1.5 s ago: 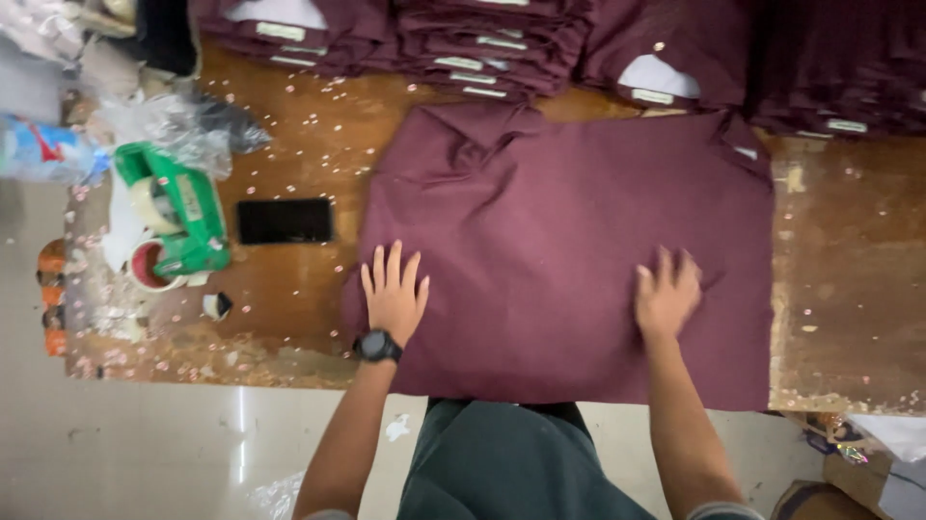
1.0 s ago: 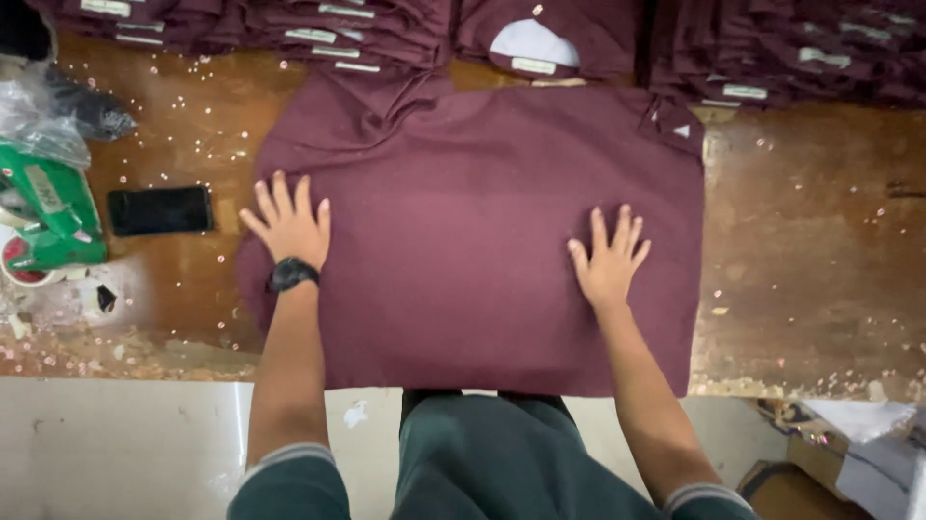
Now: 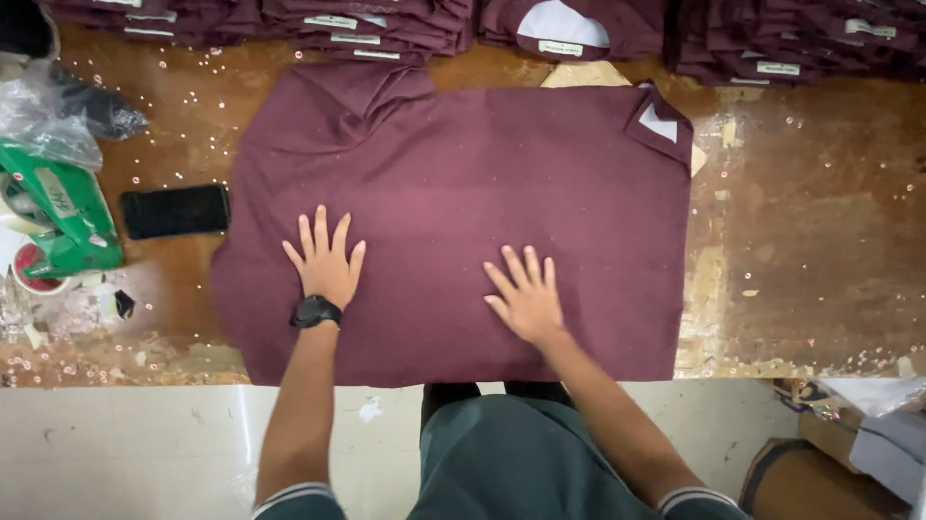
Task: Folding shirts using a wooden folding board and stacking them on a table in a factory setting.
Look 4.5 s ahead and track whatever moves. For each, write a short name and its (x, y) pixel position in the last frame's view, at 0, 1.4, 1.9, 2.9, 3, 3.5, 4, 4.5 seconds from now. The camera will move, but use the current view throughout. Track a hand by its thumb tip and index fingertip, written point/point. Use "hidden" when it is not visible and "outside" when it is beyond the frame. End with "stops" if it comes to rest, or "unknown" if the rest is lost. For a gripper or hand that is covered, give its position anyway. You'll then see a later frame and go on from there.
maroon shirt: (456, 234) (461, 252) (461, 252) (461, 252) (461, 252) (461, 252) (470, 268) (462, 304)
wooden folding board: (586, 77) (855, 251) (809, 270) (301, 280) (303, 273) stops
left hand: (359, 242)/(343, 214) (549, 250)/(552, 222) (483, 279)/(488, 258) (293, 321)/(294, 289) (297, 313)/(298, 282) (258, 343)/(241, 327) (322, 417)/(314, 397) (237, 381)/(217, 360)
right hand: (492, 296)/(492, 263) outside (872, 279)/(891, 258) (486, 357)/(498, 337) (540, 373)/(563, 357) (583, 385)/(605, 383) (532, 377)/(521, 367) (676, 424)/(675, 398)

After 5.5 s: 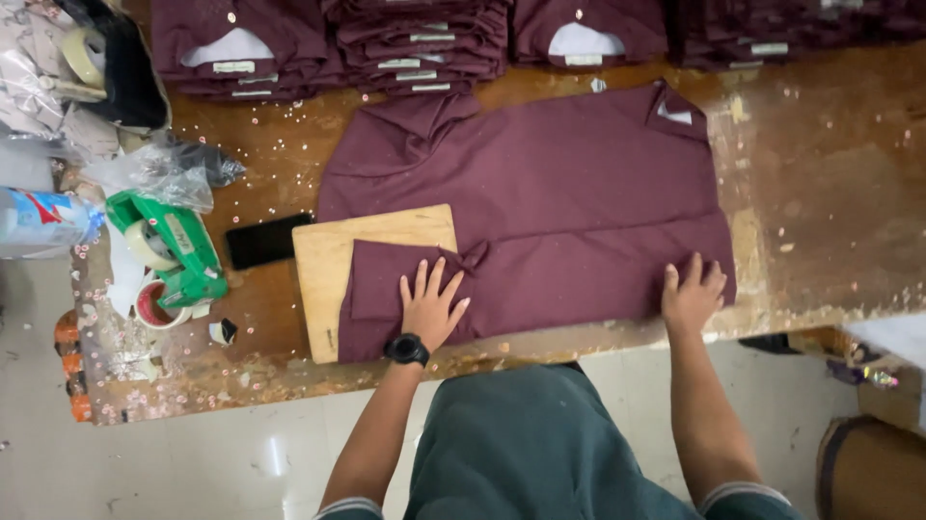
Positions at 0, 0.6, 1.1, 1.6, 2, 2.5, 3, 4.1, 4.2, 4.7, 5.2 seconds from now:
maroon shirt: (535, 224) (534, 201) (527, 238) (526, 261) (530, 263) (527, 261) (527, 261) (488, 268) (483, 273) (481, 275) (428, 285)
left hand: (467, 301)/(462, 274) (385, 120)/(353, 96) (364, 260)/(336, 283) (409, 260)/(399, 250) (492, 281)/(492, 256) (499, 294)/(491, 280) (666, 290)/(675, 254) (644, 311)/(631, 295) (585, 307)/(570, 303) (653, 334)/(609, 309) (450, 336)/(454, 330)
right hand: (670, 269)/(696, 255) (661, 87)/(672, 52) (719, 186)/(717, 180) (643, 280)/(654, 256) (619, 361)/(624, 333) (617, 261)/(625, 234) (761, 246)/(762, 227) (619, 206)/(611, 195) (604, 227)/(588, 208) (640, 271)/(614, 273) (439, 284)/(446, 273)

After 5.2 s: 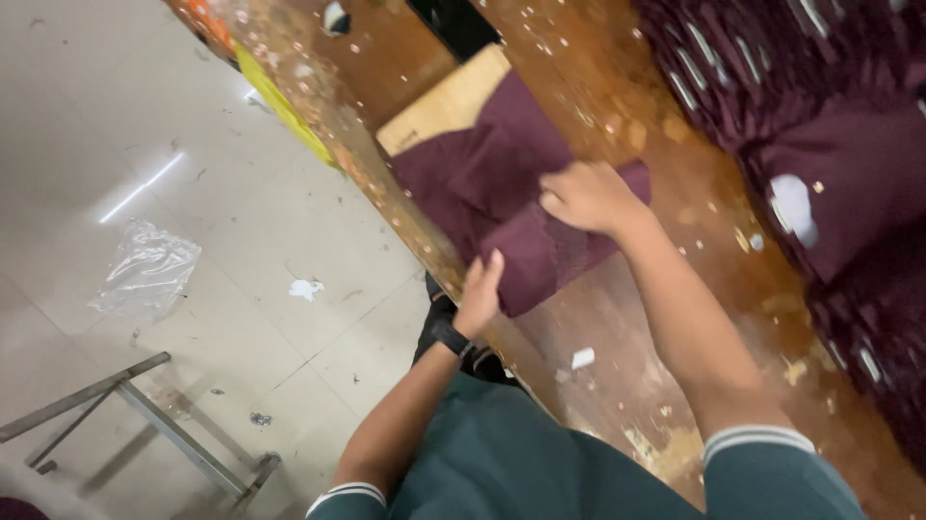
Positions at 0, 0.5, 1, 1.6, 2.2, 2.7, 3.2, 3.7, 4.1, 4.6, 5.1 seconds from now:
maroon shirt: (514, 195) (484, 174) (519, 143) (509, 208) (509, 207) (512, 200) (514, 204) (518, 201) (519, 200) (505, 212) (579, 345)
wooden folding board: (446, 104) (442, 99) (522, 187) (530, 304) (527, 309) (535, 305) (535, 305) (567, 370) (699, 325) (717, 321) (717, 321)
left hand: (506, 240)/(494, 244) (397, 157)/(383, 166) (415, 210)/(405, 213) (456, 284)/(447, 274) (452, 282)/(446, 275) (433, 146)/(411, 123) (435, 143)/(429, 134) (437, 145)/(422, 130) (454, 239)/(437, 228) (447, 251)/(434, 249) (536, 304)/(538, 287)
right hand: (544, 201)/(554, 202) (519, 93)/(536, 76) (595, 157)/(612, 109) (586, 259)/(593, 241) (585, 258)/(597, 240) (547, 328)/(541, 327) (538, 341)/(532, 336) (596, 447)/(587, 446) (664, 370)/(674, 368) (558, 258)/(565, 262) (581, 400)/(586, 400)

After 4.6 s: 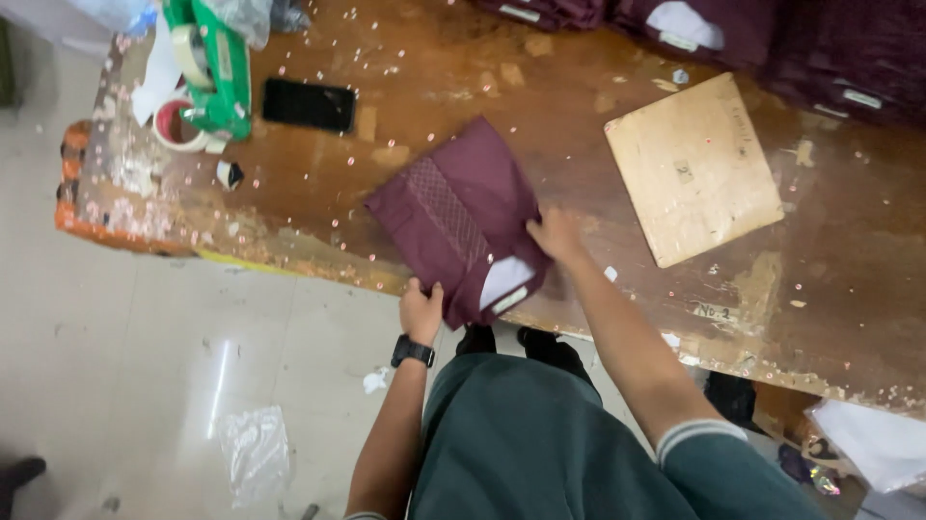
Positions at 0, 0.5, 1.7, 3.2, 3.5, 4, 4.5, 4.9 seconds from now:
maroon shirt: (460, 220) (600, 278) (878, 293) outside outside outside hidden hidden
left hand: (436, 285)/(426, 290) (535, 273)/(528, 257) (872, 291)/(866, 245) outside (834, 192)/(816, 172) (706, 356)/(697, 335) outside outside
right hand: (526, 224)/(536, 221) (631, 322)/(638, 318) outside/(913, 296) outside (911, 230)/(907, 228) (720, 365)/(702, 354) (506, 494)/(499, 473) outside

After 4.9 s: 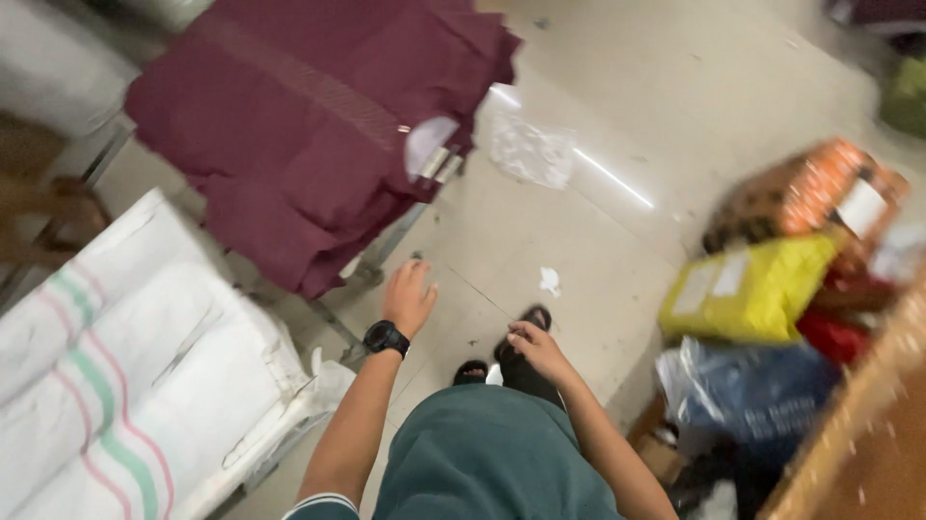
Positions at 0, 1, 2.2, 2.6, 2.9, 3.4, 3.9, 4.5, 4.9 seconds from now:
maroon shirt: (318, 123) (354, 95) outside outside outside outside outside outside outside
left hand: (436, 285)/(430, 267) (351, 206)/(349, 191) outside outside outside (877, 480)/(896, 465) outside outside outside
right hand: (512, 336)/(511, 327) (547, 91)/(548, 79) outside outside outside outside outside outside outside

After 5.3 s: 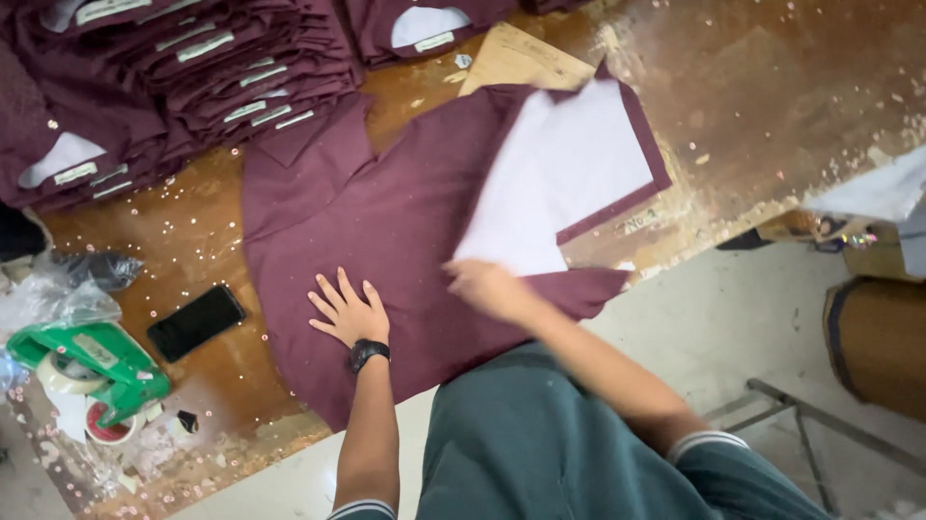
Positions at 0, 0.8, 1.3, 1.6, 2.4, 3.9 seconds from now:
maroon shirt: (427, 246) (419, 252) (441, 256) (364, 340) (471, 208) (448, 254)
left hand: (365, 286)/(338, 271) (304, 375)/(270, 403) (445, 394)/(439, 394) (330, 499)/(320, 491) (614, 328)/(611, 283) (485, 313)/(472, 293)
right hand: (453, 284)/(447, 273) (486, 297)/(496, 264) (316, 338)/(355, 307) (169, 354)/(161, 330) (663, 112)/(674, 99) (519, 287)/(514, 259)

